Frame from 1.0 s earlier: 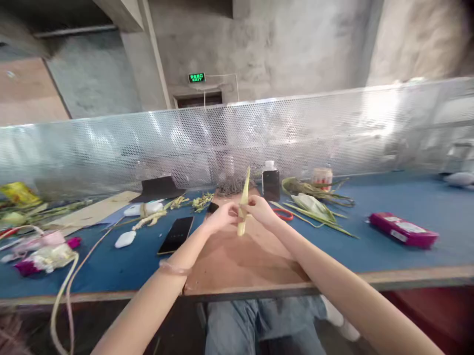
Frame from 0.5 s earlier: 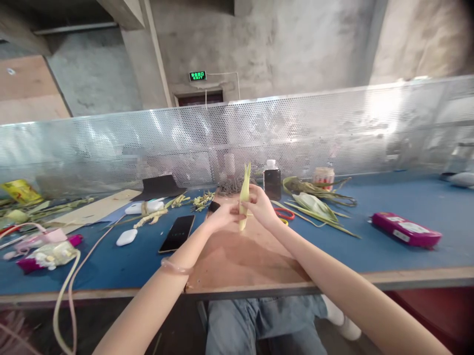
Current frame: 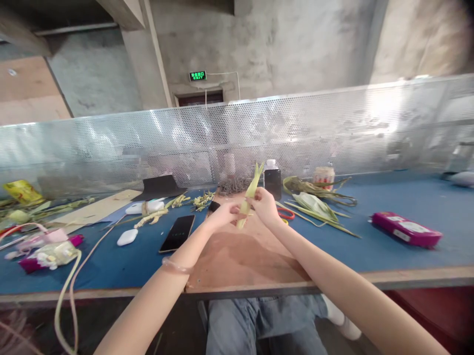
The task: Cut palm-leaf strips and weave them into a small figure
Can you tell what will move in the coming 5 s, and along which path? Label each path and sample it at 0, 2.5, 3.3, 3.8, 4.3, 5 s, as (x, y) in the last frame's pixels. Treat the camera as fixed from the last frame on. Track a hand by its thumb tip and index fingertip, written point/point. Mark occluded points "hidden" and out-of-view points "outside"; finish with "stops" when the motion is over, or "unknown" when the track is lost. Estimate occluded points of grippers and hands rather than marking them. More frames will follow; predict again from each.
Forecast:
left hand: (249, 217)/(250, 211) (251, 212)/(247, 203) (249, 204)/(256, 214) (251, 208)/(257, 215) (254, 214)/(257, 218) (247, 215)/(253, 218)

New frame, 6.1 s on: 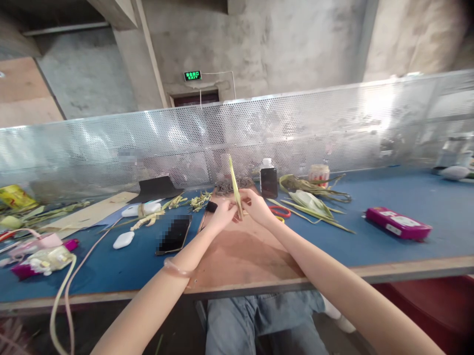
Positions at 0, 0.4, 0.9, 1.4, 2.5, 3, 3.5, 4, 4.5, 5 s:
pale green palm-leaf strip: (236, 187) (237, 186) (238, 184) (234, 186) (199, 182) (185, 187) (193, 199) stops
scissors with red and yellow handles: (278, 211) (278, 211) (278, 211) (278, 211) (266, 214) (263, 208) (254, 208) (242, 208) stops
left hand: (241, 206)/(243, 207) (240, 202)/(235, 196) (238, 203)/(238, 201) (240, 203)/(240, 205) (214, 191)/(211, 193) (208, 191)/(205, 190) (215, 191)/(211, 191) stops
right hand: (243, 203)/(238, 192) (242, 201)/(244, 191) (242, 200)/(246, 194) (243, 203)/(243, 201) (265, 216)/(271, 214) (261, 210)/(267, 210) unknown

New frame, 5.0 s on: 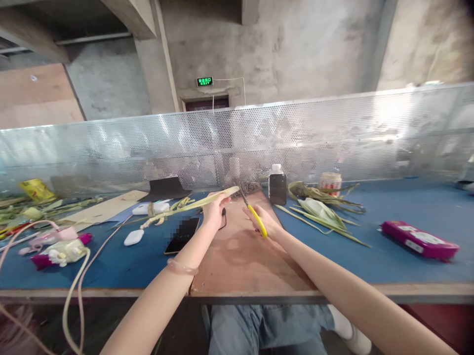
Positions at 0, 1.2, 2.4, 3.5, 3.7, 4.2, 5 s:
pale green palm-leaf strip: (204, 202) (202, 200) (202, 202) (203, 202) (203, 201) (201, 202) (232, 194)
scissors with red and yellow handles: (254, 213) (253, 216) (252, 218) (252, 220) (252, 219) (257, 218) (285, 220)
left hand: (226, 194)/(222, 194) (224, 196)/(221, 196) (225, 199)/(222, 200) (226, 200)/(223, 200) (226, 201)/(223, 201) (221, 199)/(219, 198) (246, 212)/(243, 205)

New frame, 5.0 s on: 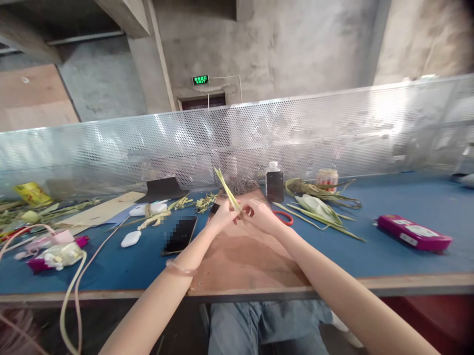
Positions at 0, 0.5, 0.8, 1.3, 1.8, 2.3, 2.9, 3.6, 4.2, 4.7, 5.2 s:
left hand: (243, 210)/(240, 204) (239, 202)/(241, 199) (239, 199)/(243, 200) (237, 204)/(241, 199) (236, 202)/(236, 201) (238, 207)/(239, 206) stops

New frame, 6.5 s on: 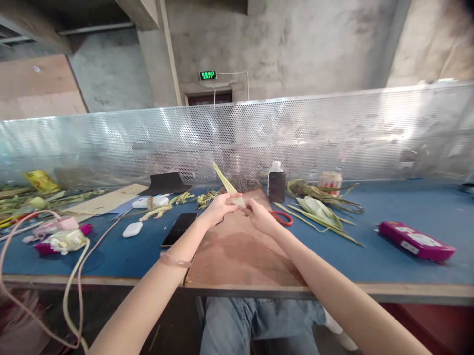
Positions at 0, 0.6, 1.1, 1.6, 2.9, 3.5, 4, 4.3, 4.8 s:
pale green palm-leaf strip: (229, 186) (221, 185) (214, 182) (204, 179) (212, 179) stops
scissors with red and yellow handles: (280, 218) (266, 217) (269, 214) (253, 209) (250, 216) stops
left hand: (240, 208)/(243, 196) (234, 204)/(234, 193) (230, 199)/(228, 188) (224, 192)/(220, 182) (229, 197)/(228, 185) stops
right hand: (242, 208)/(243, 211) (266, 219)/(275, 216) (273, 216)/(276, 214) (243, 207)/(247, 211) (238, 216)/(245, 222) (239, 216)/(245, 223) (239, 214)/(247, 222) (238, 214)/(248, 223) (240, 215)/(251, 224)

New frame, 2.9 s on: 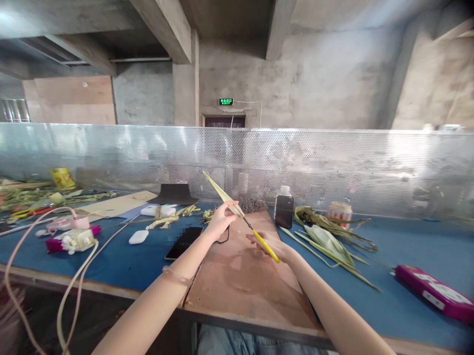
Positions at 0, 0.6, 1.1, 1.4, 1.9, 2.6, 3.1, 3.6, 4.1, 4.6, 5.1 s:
pale green palm-leaf strip: (224, 195) (224, 196) (223, 196) (224, 195) (224, 196) (225, 197) (226, 197) (226, 197) (226, 198) (211, 197) (232, 204)
left hand: (240, 216)/(239, 203) (239, 217)/(239, 204) (239, 216)/(239, 204) (239, 217)/(239, 204) (240, 218)/(238, 205) (240, 220)/(239, 206) (240, 221)/(239, 205) (240, 222)/(239, 205) (241, 222)/(238, 202) (229, 213)/(220, 196) (239, 227)/(239, 204)

